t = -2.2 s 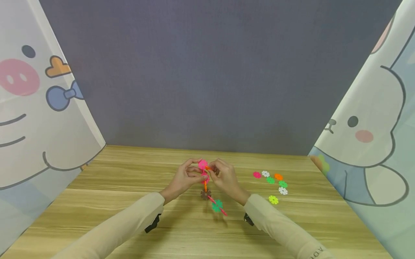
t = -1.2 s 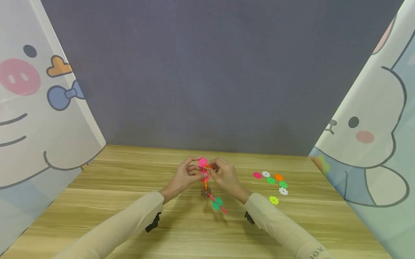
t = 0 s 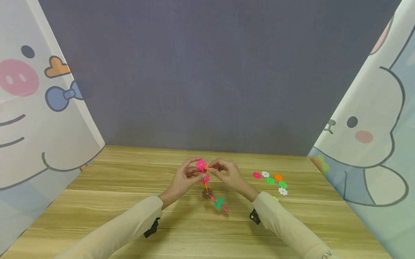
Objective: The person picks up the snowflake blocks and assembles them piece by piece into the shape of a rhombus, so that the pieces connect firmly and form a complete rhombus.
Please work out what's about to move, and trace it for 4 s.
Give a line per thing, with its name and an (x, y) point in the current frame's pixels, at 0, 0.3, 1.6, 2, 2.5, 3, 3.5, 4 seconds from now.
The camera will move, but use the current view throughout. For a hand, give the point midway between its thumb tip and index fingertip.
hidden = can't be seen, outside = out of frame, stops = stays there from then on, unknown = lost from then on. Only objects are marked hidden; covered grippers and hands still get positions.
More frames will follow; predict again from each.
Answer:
left hand: (202, 169) (203, 170) (198, 174) (199, 177) (199, 179) (200, 179) (196, 178) (192, 176)
right hand: (208, 172) (208, 173) (207, 172) (208, 173) (207, 174) (206, 175) (206, 175) (232, 175)

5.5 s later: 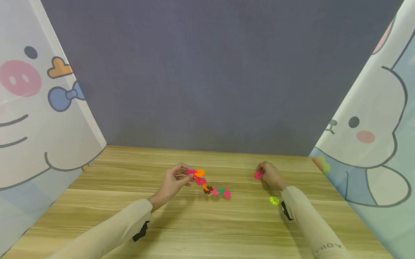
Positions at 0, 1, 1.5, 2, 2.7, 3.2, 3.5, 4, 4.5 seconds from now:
pink snowflake block: (258, 175) (237, 175) (220, 174) (213, 173) (210, 174) (210, 173) (207, 173) stops
right hand: (262, 177) (239, 175) (221, 174) (211, 175) (209, 176) (212, 174) (225, 177) (254, 191) (274, 200)

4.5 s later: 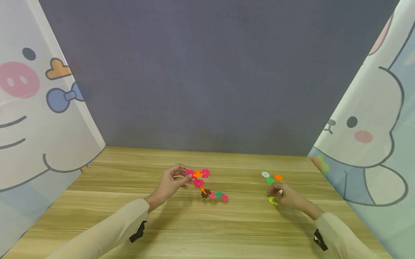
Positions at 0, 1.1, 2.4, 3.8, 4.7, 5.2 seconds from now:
yellow snowflake block: (273, 201) (274, 199) (222, 177) (215, 177) stops
right hand: (273, 201) (276, 200) (224, 178) (216, 177) (219, 175) (244, 175)

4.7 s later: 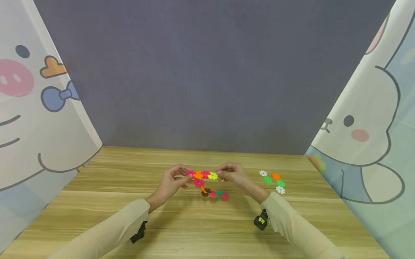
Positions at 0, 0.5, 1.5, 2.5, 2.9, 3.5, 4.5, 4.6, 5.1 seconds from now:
white snowflake block: (263, 173) (263, 173) (263, 173) (264, 172) (259, 169) (238, 171) (219, 173) stops
right hand: (217, 174) (242, 174) (265, 175) (267, 174) (263, 170) (240, 172) (220, 174) stops

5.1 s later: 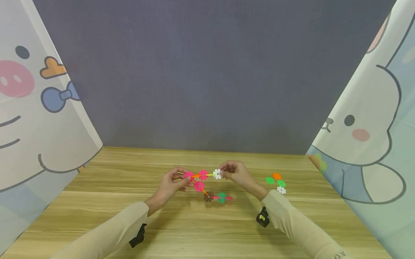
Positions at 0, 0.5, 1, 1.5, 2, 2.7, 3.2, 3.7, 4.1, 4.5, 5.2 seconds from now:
multicolored snowflake block assembly: (202, 190) (202, 191) (203, 192) (201, 195) (198, 195) (196, 196) (196, 196) (194, 194) stops
pink snowflake block: (204, 175) (204, 176) (203, 179) (202, 181) (199, 179) (198, 179) (198, 178) (195, 177) (193, 177) stops
yellow snowflake block: (210, 175) (210, 176) (210, 177) (209, 178) (207, 179) (205, 180) (205, 179) (202, 177) (200, 176) stops
white snowflake block: (217, 173) (217, 175) (217, 176) (216, 176) (214, 177) (212, 178) (211, 177) (208, 175) (206, 175) stops
left hand: (187, 179) (190, 181) (194, 185) (199, 185) (201, 184) (201, 185) (201, 184) (197, 182) (195, 182) stops
right hand: (219, 175) (218, 175) (218, 177) (216, 177) (215, 177) (213, 179) (213, 178) (234, 177) (260, 179) (270, 181) (272, 182)

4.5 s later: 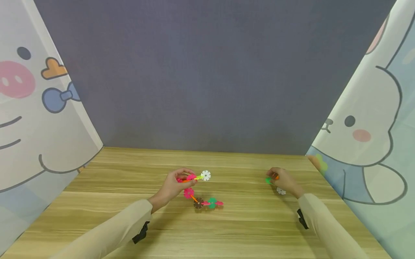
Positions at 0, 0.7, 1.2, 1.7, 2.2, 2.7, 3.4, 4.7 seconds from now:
green snowflake block: (268, 181) (270, 180) (269, 179) (254, 176) (235, 179) (221, 180) (217, 178) (216, 179)
right hand: (270, 181) (273, 183) (271, 180) (256, 178) (236, 183) (222, 184) (217, 182) (216, 183)

